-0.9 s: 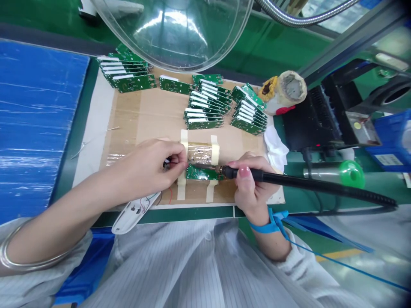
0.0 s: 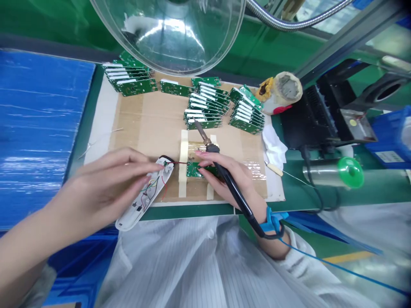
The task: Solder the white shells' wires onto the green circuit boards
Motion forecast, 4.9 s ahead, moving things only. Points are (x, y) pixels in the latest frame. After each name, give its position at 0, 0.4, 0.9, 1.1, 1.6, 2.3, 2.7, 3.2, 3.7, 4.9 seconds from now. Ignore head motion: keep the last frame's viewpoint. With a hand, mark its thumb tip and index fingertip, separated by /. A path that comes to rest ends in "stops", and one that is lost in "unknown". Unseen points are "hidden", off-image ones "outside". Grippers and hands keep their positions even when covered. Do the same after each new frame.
black soldering iron: (223, 173) (224, 173) (253, 163) (261, 173) (249, 181) (257, 177) (250, 177) (258, 175) (346, 148) (251, 171)
white plastic shell with wires: (146, 193) (151, 228) (130, 159) (132, 158) (129, 160) (131, 156) (132, 157) (130, 157) (142, 153) (131, 153)
left hand: (145, 176)/(167, 168) (179, 192)/(182, 204) (172, 166)/(181, 171) (175, 169)/(183, 172) (178, 167)/(179, 173) (179, 161)/(182, 166) (180, 164)/(183, 168) (181, 163)/(181, 168) (155, 170)/(166, 159) (179, 161)/(181, 166)
right hand: (203, 168)/(197, 155) (203, 169)/(196, 154) (237, 161)/(241, 144) (254, 167)/(235, 163) (230, 172)/(221, 174) (246, 167)/(230, 171) (236, 168)/(224, 172) (247, 165)/(235, 170) (352, 129)/(338, 122) (229, 165)/(220, 165)

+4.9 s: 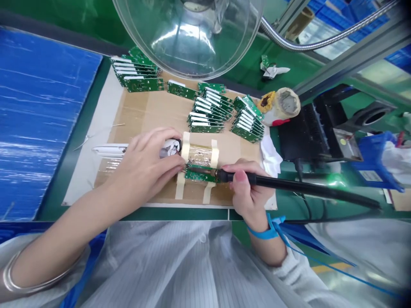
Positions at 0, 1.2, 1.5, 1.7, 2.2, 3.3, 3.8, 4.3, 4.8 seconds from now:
black soldering iron: (250, 179) (227, 191) (224, 195) (217, 196) (218, 195) (264, 216) (271, 216) (268, 214) (272, 213)
white plastic shell with wires: (132, 150) (148, 158) (201, 225) (206, 220) (232, 219) (217, 214) (217, 214) (220, 215) (220, 217)
left hand: (179, 162)/(181, 168) (157, 165)/(164, 164) (175, 228)/(188, 190) (172, 204)/(187, 200) (192, 197)/(193, 204) (196, 181)/(195, 186) (195, 181)/(195, 185) (196, 183)/(196, 188) (197, 184)/(196, 188)
right hand: (230, 171)/(221, 170) (208, 188)/(206, 172) (189, 223)/(207, 173) (185, 221)/(208, 177) (187, 221)/(209, 173) (250, 208)/(237, 199) (259, 207)/(243, 199) (255, 205)/(241, 199) (260, 202)/(244, 196)

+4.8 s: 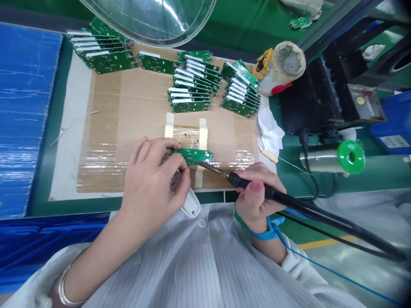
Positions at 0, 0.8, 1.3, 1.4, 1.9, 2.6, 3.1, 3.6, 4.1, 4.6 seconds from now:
black soldering iron: (263, 190) (289, 108) (264, 121) (266, 120) (260, 130) (214, 149) (204, 163) (250, 157) (237, 161) (232, 157)
white plastic shell with wires: (186, 198) outside hidden hidden hidden hidden hidden hidden hidden hidden
green circuit board: (195, 157) (56, 53) hidden hidden hidden hidden hidden hidden hidden hidden
white plastic shell with wires: hidden hidden hidden hidden (140, 176) (151, 176) (150, 189) (147, 193) stops
green circuit board: hidden hidden (233, 103) (234, 102) (233, 115) (185, 154) (183, 154) (185, 154) stops
left hand: (184, 168)/(184, 173) (36, 72)/(55, 64) unknown
right hand: (250, 179)/(233, 176) (267, 89)/(273, 68) (245, 112)/(248, 91) (246, 111)/(249, 90) (237, 124)/(243, 98) (195, 152)/(182, 129) (190, 163)/(175, 142) (240, 148)/(221, 148) (219, 155)/(207, 155) (210, 156)/(207, 136)

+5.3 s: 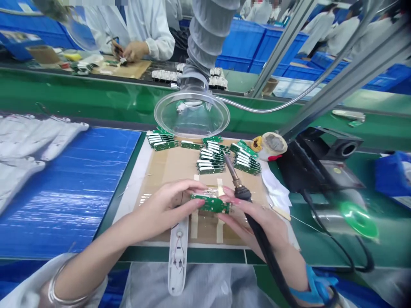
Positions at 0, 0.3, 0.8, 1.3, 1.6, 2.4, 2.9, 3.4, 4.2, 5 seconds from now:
black soldering iron: (252, 218) (252, 192) (275, 176) (241, 200) (235, 212) (254, 227) (251, 230) (254, 223) (257, 225) (251, 211)
white plastic shell with wires: (179, 252) (179, 252) (179, 252) (179, 246) (178, 248) (179, 249) (179, 250) (178, 247) (177, 244) (155, 193)
green circuit board: (211, 204) (178, 165) (155, 146) (166, 147) stops
green circuit board: hidden hidden (265, 174) (212, 211) stops
left hand: (204, 202)/(210, 194) (177, 164)/(177, 163) (163, 146)/(163, 146) (186, 198)/(191, 197) (186, 199)/(186, 194) (200, 203)/(193, 211) (200, 203)/(193, 212) (200, 202)/(192, 211) (200, 201)/(195, 209) (178, 216)/(190, 218)
right hand: (222, 216)/(229, 197) (229, 190)/(230, 171) (255, 171)/(261, 156) (224, 209)/(218, 184) (219, 214)/(214, 192) (239, 217)/(227, 216) (238, 223)/(227, 219) (240, 214)/(231, 214) (248, 218)/(235, 215) (238, 203)/(239, 193)

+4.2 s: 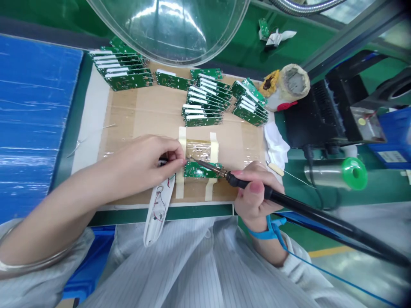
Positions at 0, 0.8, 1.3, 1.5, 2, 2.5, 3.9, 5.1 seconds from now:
black soldering iron: (261, 189) (253, 172) (262, 173) (256, 174) (250, 177) (262, 182) (253, 184) hidden
white plastic shell with wires: (159, 205) (122, 151) (129, 139) (125, 149) stops
left hand: (185, 160)/(180, 169) (156, 179)/(173, 179) (163, 165)/(179, 170) (174, 165)/(177, 168) (175, 166)/(176, 169) (175, 165)/(177, 168) (175, 168)/(176, 170) (169, 163)/(173, 167)
right hand: (251, 181)/(231, 177) (237, 162)/(240, 149) (248, 164)/(229, 166) (240, 166)/(227, 167) (233, 170)/(220, 169) (256, 173)/(234, 174) (240, 174)/(224, 175) unknown

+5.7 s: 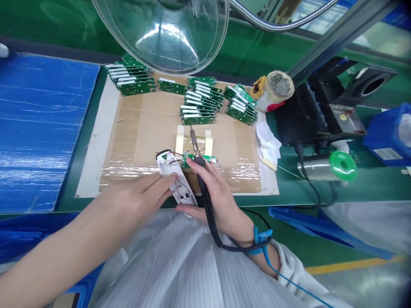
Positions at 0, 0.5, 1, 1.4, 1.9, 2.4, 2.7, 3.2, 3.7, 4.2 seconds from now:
black soldering iron: (204, 184) (205, 184) (204, 183) (262, 190) (258, 195) (257, 194) (258, 194) (267, 190) (265, 190) (262, 192)
white plastic shell with wires: (178, 181) (174, 173) (183, 183) (185, 197) (186, 196) (186, 196) (187, 197) (187, 198) (182, 196) (185, 198)
left hand: (164, 196)/(179, 182) (177, 189)/(178, 195) (186, 186)/(192, 192) (191, 170)/(192, 174) (191, 170)/(191, 174) (191, 170)/(191, 174) (191, 171)/(191, 175) (192, 170)/(192, 175) (189, 178)/(197, 179) (192, 170)/(193, 175)
right hand: (175, 210)/(192, 162) (177, 207)/(194, 159) (175, 211)/(196, 158) (246, 187)/(239, 175) (243, 186)/(231, 182) (242, 186)/(230, 182) (242, 185)/(231, 181) (259, 181)/(242, 179) (257, 181)/(242, 178) (247, 182)/(235, 181)

